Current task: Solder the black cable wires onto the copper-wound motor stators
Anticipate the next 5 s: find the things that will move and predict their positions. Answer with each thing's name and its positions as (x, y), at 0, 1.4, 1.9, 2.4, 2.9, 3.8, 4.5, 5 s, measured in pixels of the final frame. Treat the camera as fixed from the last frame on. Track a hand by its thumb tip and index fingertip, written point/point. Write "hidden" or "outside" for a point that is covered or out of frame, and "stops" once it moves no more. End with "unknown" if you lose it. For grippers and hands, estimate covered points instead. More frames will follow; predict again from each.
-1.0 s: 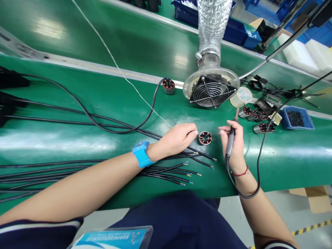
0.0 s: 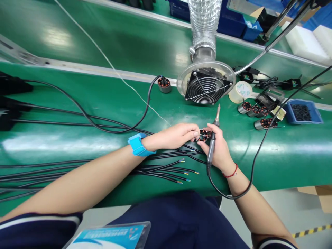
soldering iron: (213, 140) (235, 149) (232, 148) (229, 152) (233, 154) (235, 171) stops
black cable with stripped wires: (106, 120) (113, 121) (112, 121) (112, 122) (111, 121) (116, 122) stops
left hand: (198, 132)/(196, 140) (201, 139)/(200, 141) (206, 137)/(200, 147) (214, 147)/(204, 158) (201, 135)/(198, 136) (201, 132)/(199, 133) stops
right hand: (198, 143)/(207, 125) (217, 139)/(230, 125) (210, 142)/(222, 126) (210, 148)/(222, 134) (220, 142)/(225, 128) (217, 158)/(218, 151) stops

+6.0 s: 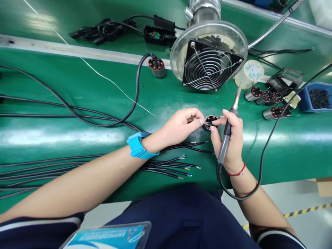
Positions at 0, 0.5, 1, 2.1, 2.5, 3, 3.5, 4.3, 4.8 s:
soldering iron: (227, 135) (222, 133) (230, 137) (225, 134) (214, 137) (226, 132) (227, 135) (234, 142) (249, 162)
copper-wound motor stator: (211, 123) (210, 123) (210, 124) (209, 124) (202, 123) (204, 123) (206, 124) stops
black cable with stripped wires: (101, 113) (96, 114) (91, 115) (93, 115) (97, 116) (103, 117) (107, 117) (103, 117) (112, 119)
left hand: (206, 121)/(203, 125) (201, 124)/(200, 127) (202, 121)/(200, 123) (201, 127)/(200, 129) (199, 123)/(195, 124) (206, 123)/(202, 126) (207, 124)/(204, 127) stops
right hand: (213, 128)/(219, 110) (213, 126)/(212, 111) (215, 127)/(223, 111) (212, 127)/(217, 111) (207, 129)/(205, 116) (214, 125)/(219, 108) (213, 128)/(220, 112) (222, 130)/(223, 115) (233, 153)/(240, 140)

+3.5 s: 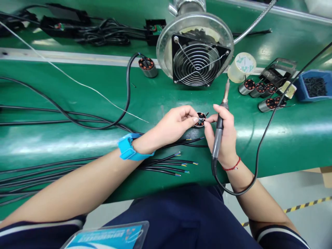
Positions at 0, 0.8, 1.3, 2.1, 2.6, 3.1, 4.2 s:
soldering iron: (219, 128) (226, 134) (243, 153) (240, 156) (237, 153) (227, 127) (221, 123)
black cable with stripped wires: (96, 117) (92, 117) (101, 118) (108, 119) (108, 119) (103, 119) (81, 119)
right hand: (206, 123)/(211, 106) (215, 123)/(213, 108) (227, 145)/(233, 132) (222, 148)/(224, 136) (221, 146)/(225, 133) (212, 119)/(214, 101) (206, 119)/(211, 101)

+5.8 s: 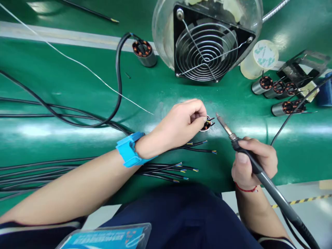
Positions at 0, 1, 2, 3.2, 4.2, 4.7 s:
soldering iron: (254, 166) (247, 167) (232, 126) (234, 138) (226, 134) (227, 133)
copper-wound motor stator: (205, 124) (205, 124) (205, 125) (210, 137) (212, 137) (213, 138)
black cable with stripped wires: (91, 113) (93, 116) (86, 116) (87, 119) (101, 121) (111, 115)
left hand: (201, 118)/(202, 123) (201, 117)/(202, 121) (205, 118)/(202, 122) (209, 133)/(202, 140) (205, 135)/(205, 141) (205, 133)/(207, 135)
right hand: (236, 154)/(239, 140) (229, 154)/(228, 144) (212, 123)/(219, 104) (212, 135)/(213, 113) (215, 130)/(212, 115) (212, 129)/(214, 113)

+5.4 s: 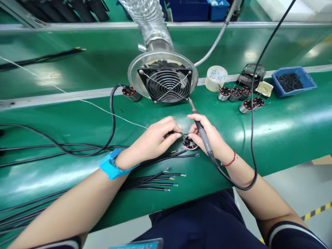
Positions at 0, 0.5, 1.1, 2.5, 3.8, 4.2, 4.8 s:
soldering iron: (202, 133) (199, 136) (198, 135) (200, 139) hidden (216, 124) (218, 129)
copper-wound motor stator: (190, 142) (187, 132) (183, 134) (185, 135) (138, 89) stops
black cable with stripped wires: (86, 145) (76, 150) (77, 146) (66, 142) (95, 152) (95, 152) (110, 150)
left hand: (179, 133)/(178, 137) (177, 129)/(180, 130) (177, 130)/(177, 137) (178, 129)/(178, 136) (193, 138)/(189, 128) (169, 138)/(164, 145) (124, 137)/(126, 133)

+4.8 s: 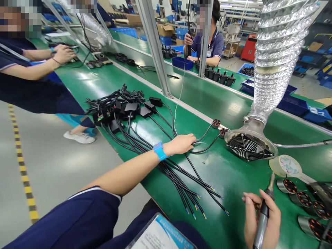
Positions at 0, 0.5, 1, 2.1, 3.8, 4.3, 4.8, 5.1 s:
soldering iron: (264, 216) (264, 221) outside (269, 216) hidden hidden (255, 191) (255, 206)
copper-wound motor stator: (309, 225) (309, 225) (309, 225) (254, 193) (231, 191) (232, 190) (231, 189) (230, 187)
black cable with stripped wires: (184, 150) (179, 145) stops
black cable with stripped wires: (191, 165) (188, 159) (176, 147) (179, 149) (179, 153) stops
left hand: (192, 148)/(194, 146) (195, 180)/(199, 179) (204, 175)/(200, 177) (220, 179)/(222, 177) (233, 190)/(231, 187) (224, 183)/(221, 183) (220, 183)/(219, 185) (220, 179)/(218, 184)
right hand: (245, 199)/(258, 193) (248, 203)/(259, 194) outside (261, 207)/(267, 195) unknown

